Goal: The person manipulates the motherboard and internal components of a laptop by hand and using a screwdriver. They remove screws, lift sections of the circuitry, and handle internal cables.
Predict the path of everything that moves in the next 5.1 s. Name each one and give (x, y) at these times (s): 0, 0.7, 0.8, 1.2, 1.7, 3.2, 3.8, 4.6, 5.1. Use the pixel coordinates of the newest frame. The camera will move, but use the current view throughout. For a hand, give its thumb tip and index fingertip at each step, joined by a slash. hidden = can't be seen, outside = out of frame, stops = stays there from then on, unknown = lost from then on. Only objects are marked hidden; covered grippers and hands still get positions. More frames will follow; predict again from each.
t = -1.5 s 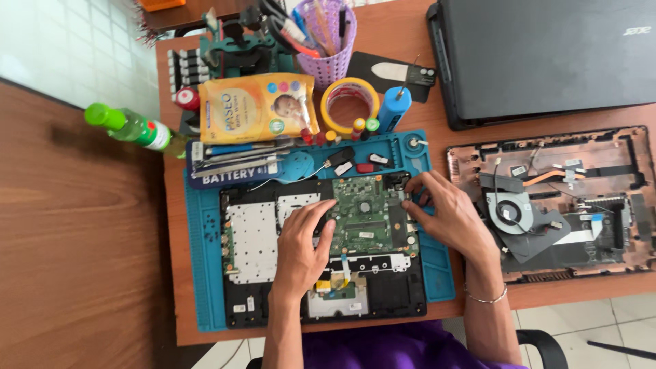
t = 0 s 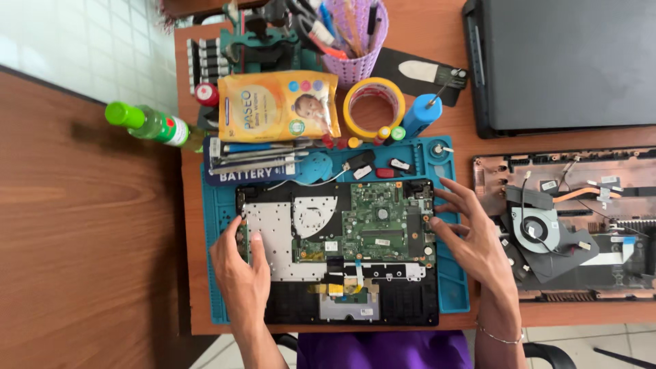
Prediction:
green laptop motherboard: (381, 221) (381, 221) (381, 221) (381, 221) (386, 219) (396, 222) (395, 224) stops
left hand: (257, 234)/(238, 218) (261, 233)/(233, 216) (259, 233)/(232, 216) (284, 221)/(278, 210) (384, 222)/(382, 203) (399, 195)/(400, 187) (399, 204)/(400, 189) (387, 197)/(390, 180) (386, 196)/(393, 177)
right hand: (433, 221)/(445, 179) (437, 228)/(444, 188) (438, 225)/(445, 185) (430, 222)/(430, 192) (428, 214)/(430, 196) (430, 212)/(435, 197) (430, 210)/(434, 194) (429, 211)/(430, 172) (427, 211)/(430, 172)

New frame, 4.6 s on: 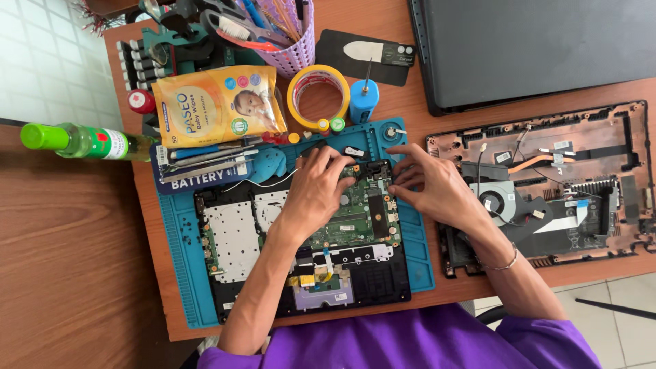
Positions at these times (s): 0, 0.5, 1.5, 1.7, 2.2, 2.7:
green laptop motherboard: (353, 212) (356, 210) (369, 205) stops
left hand: (351, 182)/(351, 164) (350, 180)/(353, 161) (412, 198)/(416, 182) (442, 201)/(452, 180) (470, 197)/(478, 174) (474, 191)/(479, 176)
right hand: (392, 190)/(389, 151) (390, 191)/(389, 151) (497, 212)/(517, 168) (508, 224)/(531, 182) (517, 237)/(533, 202) (532, 230)/(534, 218)

